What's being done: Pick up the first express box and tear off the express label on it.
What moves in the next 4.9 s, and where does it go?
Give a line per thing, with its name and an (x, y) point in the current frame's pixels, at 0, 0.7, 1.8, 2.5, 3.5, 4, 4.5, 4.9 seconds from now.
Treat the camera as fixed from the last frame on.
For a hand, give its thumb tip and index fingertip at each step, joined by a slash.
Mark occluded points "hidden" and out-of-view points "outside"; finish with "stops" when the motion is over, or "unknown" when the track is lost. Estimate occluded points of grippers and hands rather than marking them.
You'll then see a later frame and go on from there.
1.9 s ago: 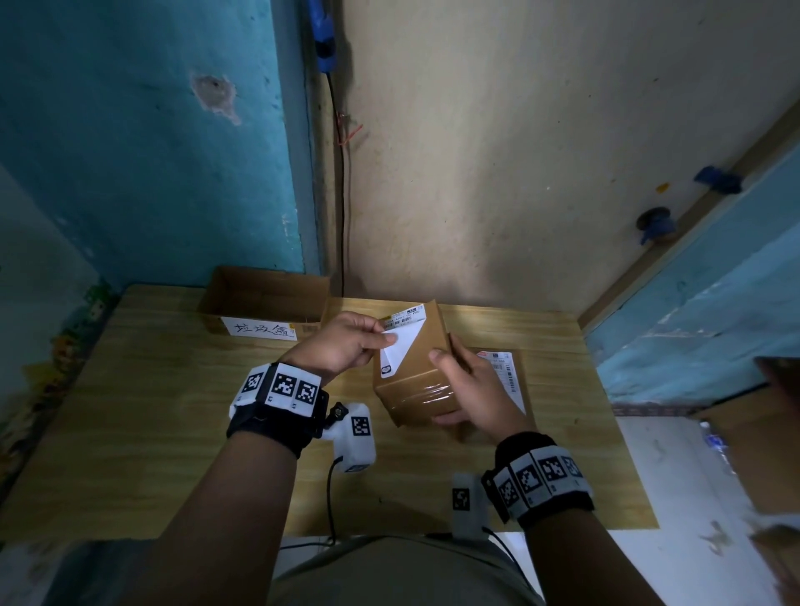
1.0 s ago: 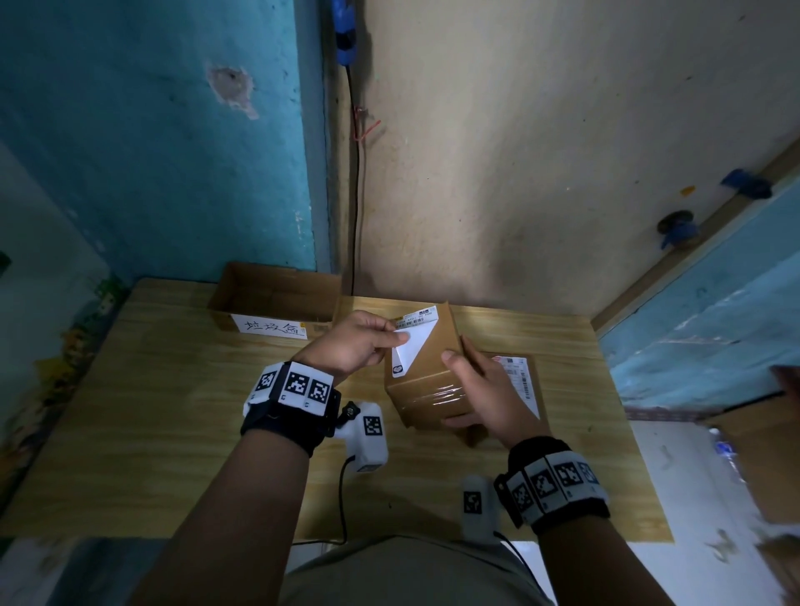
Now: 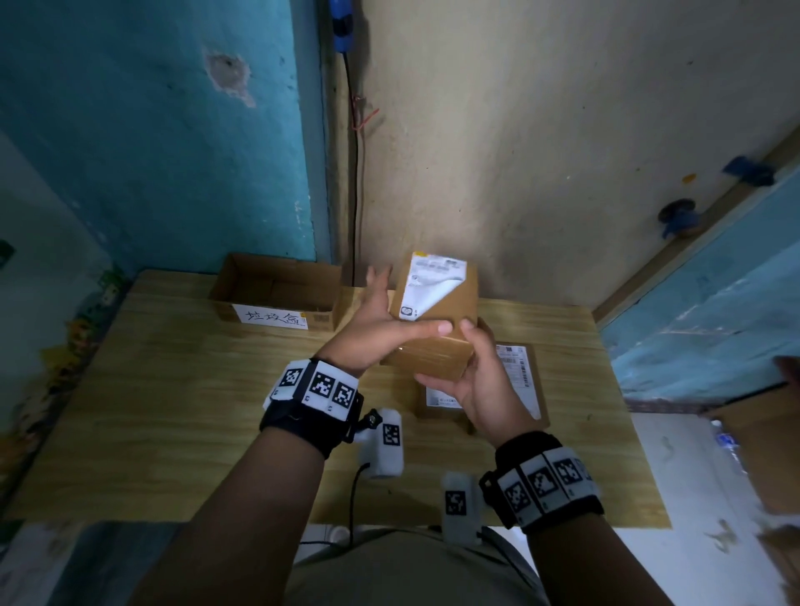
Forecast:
brown cardboard express box: (438, 315) (456, 298) (445, 330) (449, 332) (450, 334) stops
white express label: (430, 282) (468, 285) (439, 335) (435, 343) (436, 338) (437, 341) stops
left hand: (453, 325)/(403, 265) (442, 326)/(389, 273) (416, 281)/(402, 287) (415, 299)/(410, 306) (416, 292)/(416, 283) (417, 294)/(415, 303) (420, 304)/(415, 314) (417, 300)/(416, 310)
right hand: (458, 320)/(451, 313) (436, 336)/(469, 309) (449, 353)/(472, 323) (441, 356)/(469, 322) (446, 352)/(473, 330) (447, 352)/(472, 329) (452, 355)/(470, 335) (450, 351)/(475, 330)

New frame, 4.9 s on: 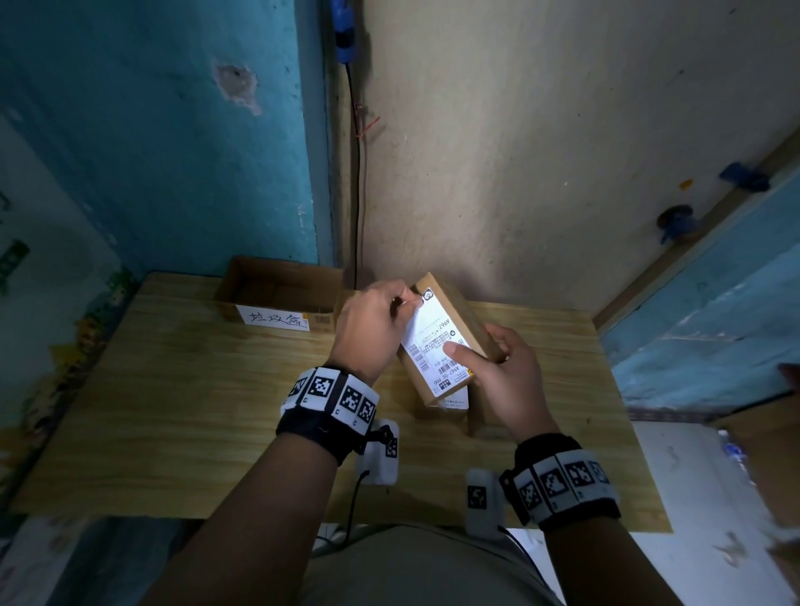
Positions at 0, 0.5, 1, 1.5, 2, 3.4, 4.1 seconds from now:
brown cardboard express box: (446, 337) (443, 345) (442, 344) (443, 350) stops
white express label: (435, 342) (432, 351) (430, 352) (433, 356) stops
left hand: (414, 298)/(413, 308) (417, 309)/(411, 308) (411, 309)/(402, 311) (410, 314)/(401, 315) (412, 316)/(404, 321) stops
right hand: (446, 348)/(470, 329) (442, 356)/(468, 336) (442, 353)/(461, 336) (444, 356)/(457, 340) stops

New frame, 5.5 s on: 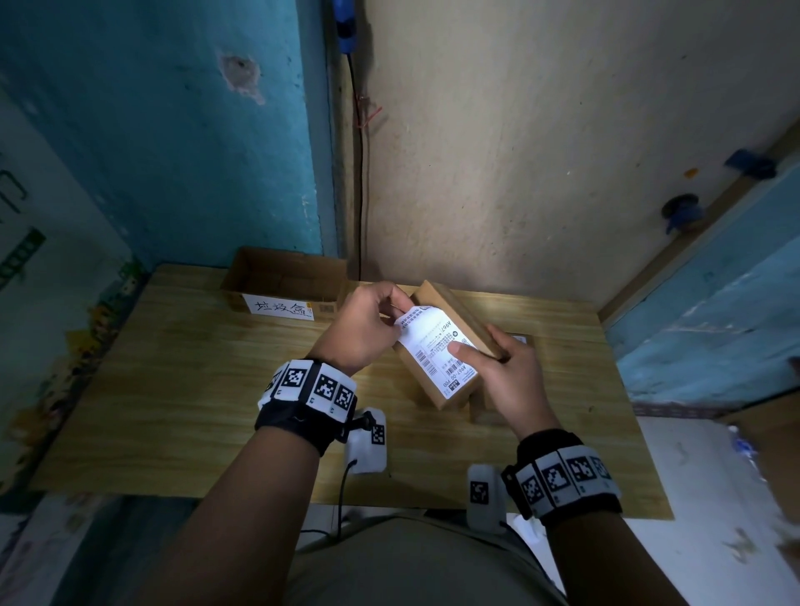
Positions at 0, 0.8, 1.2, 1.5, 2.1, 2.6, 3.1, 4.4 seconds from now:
left hand: (405, 327)/(412, 315) (402, 317)/(409, 304) (403, 315)/(410, 298) (408, 310)/(408, 294) (406, 311)/(394, 280) (410, 310)/(391, 289) (402, 307)/(374, 289) (407, 315)/(380, 300)
right hand: (452, 347)/(464, 328) (451, 341)/(460, 328) (453, 338)/(461, 328) (453, 341)/(461, 329) (451, 342)/(460, 331) (458, 343)/(470, 331) (450, 341)/(467, 329) (461, 343)/(497, 334)

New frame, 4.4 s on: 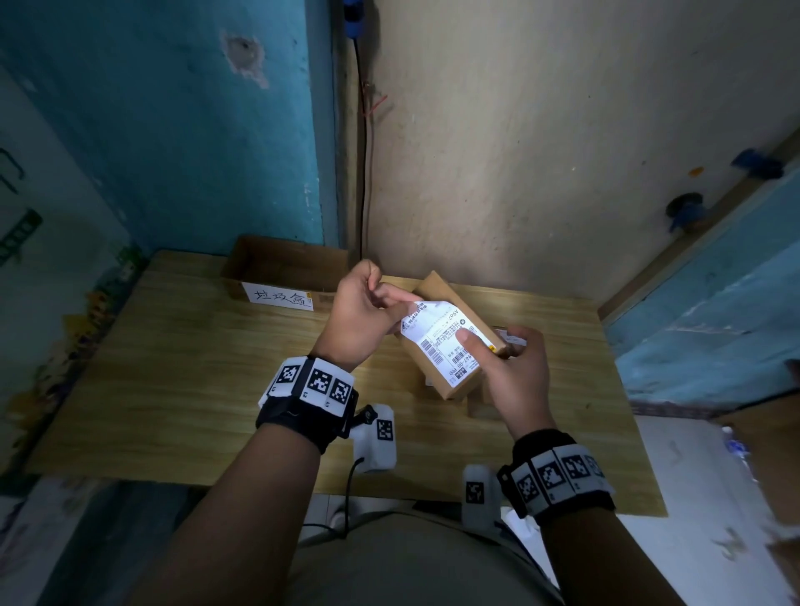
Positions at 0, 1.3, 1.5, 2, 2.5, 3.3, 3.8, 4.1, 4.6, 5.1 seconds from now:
brown cardboard express box: (450, 335) (456, 332) (455, 331) (446, 325) (446, 318) (445, 309) (446, 311) (449, 311) (449, 314) (437, 326)
white express label: (444, 340) (450, 336) (449, 336) (438, 330) (438, 323) (434, 314) (433, 315) (435, 315) (434, 319) (426, 321)
left hand: (408, 306)/(381, 291) (416, 302)/(388, 292) (414, 301)/(386, 292) (403, 295)/(380, 284) (401, 290)/(376, 282) (394, 289)/(366, 280) (393, 291)/(364, 285) (396, 288)/(371, 284) (395, 288)/(366, 291) (398, 295)/(378, 283)
right hand: (462, 336)/(498, 328) (472, 329)/(505, 327) (471, 331)/(505, 327) (460, 322)/(494, 322) (459, 316)/(495, 315) (453, 302)/(494, 303) (452, 307)/(493, 304) (456, 307)/(497, 306) (455, 311)/(499, 308) (442, 315)/(474, 318)

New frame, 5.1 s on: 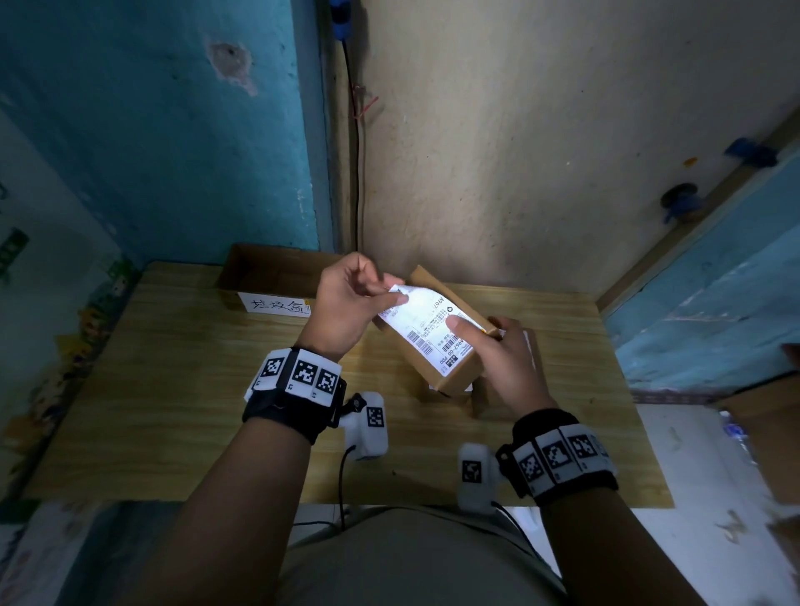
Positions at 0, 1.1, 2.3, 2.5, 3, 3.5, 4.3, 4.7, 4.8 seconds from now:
brown cardboard express box: (440, 331) (438, 317) (452, 333) (455, 330) (466, 329) (486, 321) (511, 323) (532, 313) (531, 314)
white express label: (429, 327) (432, 303) (449, 324) (447, 317) (460, 315) (492, 294) (537, 290) (554, 287) (558, 287)
left hand: (400, 303)/(379, 291) (393, 266)/(370, 272) (408, 294)/(388, 286) (405, 284)/(394, 275) (406, 282)/(400, 213) (449, 290)/(462, 308) (556, 313)/(555, 312) (576, 316)/(576, 308) (579, 315)/(579, 308)
right hand: (445, 320)/(476, 320) (498, 309)/(440, 319) (505, 319)/(447, 325) (507, 316)/(453, 322) (512, 321)/(452, 327) (523, 312)/(474, 314) (548, 315)/(504, 314) (570, 316)/(521, 312) (572, 317)/(514, 316)

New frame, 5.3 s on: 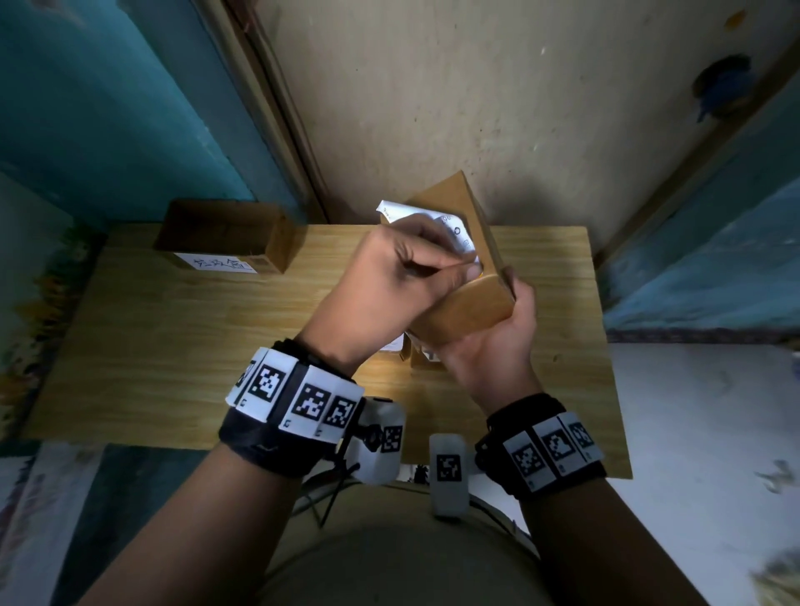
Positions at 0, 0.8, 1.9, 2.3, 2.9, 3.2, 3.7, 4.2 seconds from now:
brown cardboard express box: (456, 262) (449, 252) (457, 264) (474, 246) (495, 244) (495, 246) (500, 236) (500, 233)
white express label: (441, 229) (433, 217) (437, 230) (445, 224) (458, 231) (452, 224) stops
left hand: (470, 272)/(471, 269) (458, 248)/(462, 256) (457, 260)/(461, 268) (460, 256)/(458, 249) (465, 265)/(462, 247) (461, 265)/(471, 258) (473, 249)/(469, 245) (462, 252)/(467, 251)
right hand: (503, 271)/(449, 260) (494, 258)/(437, 252) (497, 270)/(440, 265) (510, 271)/(462, 256) (528, 260)/(487, 250) (521, 272)/(478, 255) (529, 266)/(482, 250) (521, 243)/(496, 242)

